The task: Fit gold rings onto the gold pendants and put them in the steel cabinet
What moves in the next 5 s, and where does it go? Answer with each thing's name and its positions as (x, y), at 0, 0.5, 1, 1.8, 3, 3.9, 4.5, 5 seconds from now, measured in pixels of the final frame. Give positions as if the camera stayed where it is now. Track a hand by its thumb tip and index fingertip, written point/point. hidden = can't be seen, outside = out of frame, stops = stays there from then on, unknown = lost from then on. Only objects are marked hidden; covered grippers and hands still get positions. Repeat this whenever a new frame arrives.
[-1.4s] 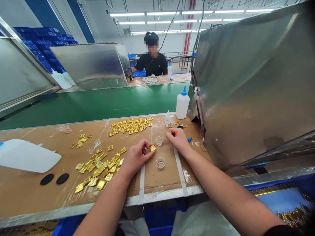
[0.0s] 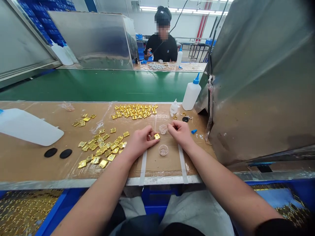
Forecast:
thin glue applicator stick: (168, 124) (166, 126) (171, 122) (164, 130) (163, 131) (168, 125) (162, 130) (162, 130)
right hand: (168, 126)/(174, 132) (167, 127)/(172, 133) (172, 125)/(177, 130) (165, 131)/(171, 136) (165, 133)/(171, 137) (169, 126)/(175, 133) (163, 132)/(170, 137) (164, 133)/(170, 137)

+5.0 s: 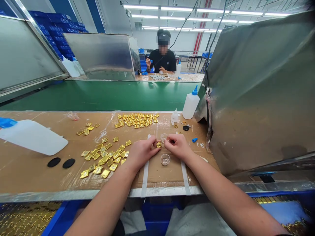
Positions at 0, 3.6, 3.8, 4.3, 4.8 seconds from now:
gold square pendant: (159, 144) (161, 123) (164, 118) (163, 122) (162, 124)
small gold ring: hidden hidden (195, 122) (179, 115) (174, 114)
left hand: (159, 148)/(154, 147) (167, 127)/(163, 119) (167, 122)/(166, 114) (165, 126)/(166, 116) (166, 127)/(166, 119)

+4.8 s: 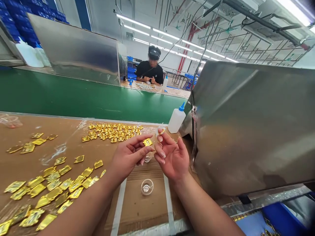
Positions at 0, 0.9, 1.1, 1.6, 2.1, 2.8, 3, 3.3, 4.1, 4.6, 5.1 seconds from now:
gold square pendant: (147, 142) (147, 143) (147, 142) (145, 142) (147, 148) (153, 149) (153, 150) (149, 145) (149, 146) stops
small gold ring: (162, 132) (158, 132) (160, 131) (161, 131) (156, 135) (160, 133) (159, 134) (159, 135) (152, 144) stops
left hand: (153, 147)/(152, 136) (152, 148)/(151, 137) (152, 147)/(151, 136) (151, 147)/(146, 138) (151, 151)/(146, 148) (155, 151)/(154, 145) (155, 153)/(152, 147) (152, 147)/(150, 144) (151, 148)/(150, 146) (150, 147)/(149, 148) (151, 148)/(148, 152)
right hand: (178, 137)/(159, 131) (182, 138)/(156, 131) (185, 135)/(159, 130) (158, 145)/(157, 130) (150, 147)/(153, 136) (157, 146)/(157, 134) (156, 145)/(155, 134) (156, 149)/(156, 136) (153, 154)/(148, 146) (153, 152)/(148, 147) (154, 151)/(150, 148)

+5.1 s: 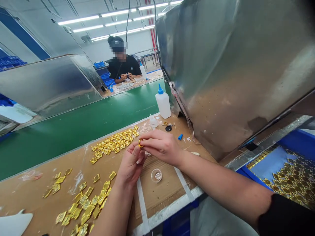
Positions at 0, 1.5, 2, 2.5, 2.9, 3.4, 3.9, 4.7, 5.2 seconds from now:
gold square pendant: (140, 144) (136, 144) (140, 146) (140, 145) (137, 148) (128, 140) (131, 146) hidden hidden
small gold ring: (140, 142) (136, 142) (140, 145) (140, 145) (137, 147) (128, 140) (131, 145) hidden hidden
left hand: (139, 146)/(143, 149) (132, 145)/(139, 143) (143, 150)/(136, 144) (140, 150)/(138, 145) (138, 149)/(138, 144) (129, 143)/(129, 140) (129, 147)/(128, 143) (148, 154)/(145, 148) (145, 157)/(140, 148)
right hand: (143, 147)/(138, 146) (144, 146)/(140, 138) (142, 144)/(143, 151) (144, 145)/(136, 144) (146, 148)/(131, 143) (153, 135)/(145, 127) (151, 136)/(148, 132) (150, 147)/(157, 151) (152, 142)/(160, 143)

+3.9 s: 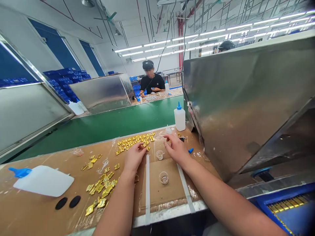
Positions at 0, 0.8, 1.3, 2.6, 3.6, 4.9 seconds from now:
gold square pendant: hidden hidden hidden (143, 148) (155, 156) (152, 153)
left hand: (145, 148)/(145, 145) (159, 158)/(158, 153) (157, 160)/(154, 151) (147, 148)/(145, 146) (159, 158)/(154, 148) (156, 153)/(149, 148)
right hand: (165, 143)/(163, 139) (162, 152)/(167, 157) (165, 148)/(171, 151) (164, 147)/(171, 150) (163, 148)/(169, 153) (162, 153)/(168, 156)

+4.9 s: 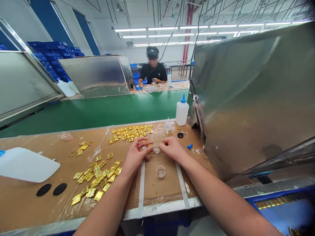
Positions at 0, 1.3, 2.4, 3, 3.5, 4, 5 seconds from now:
thin glue applicator stick: (157, 144) (158, 145) (164, 137) (160, 143) stops
left hand: (154, 146)/(147, 140) (158, 147)/(152, 141) (155, 149)/(153, 141) stops
right hand: (160, 146)/(167, 150) (158, 147)/(166, 151) (166, 139)/(173, 143) (163, 142)/(170, 145) (163, 142)/(169, 146) (162, 144)/(169, 148) (161, 144)/(167, 148)

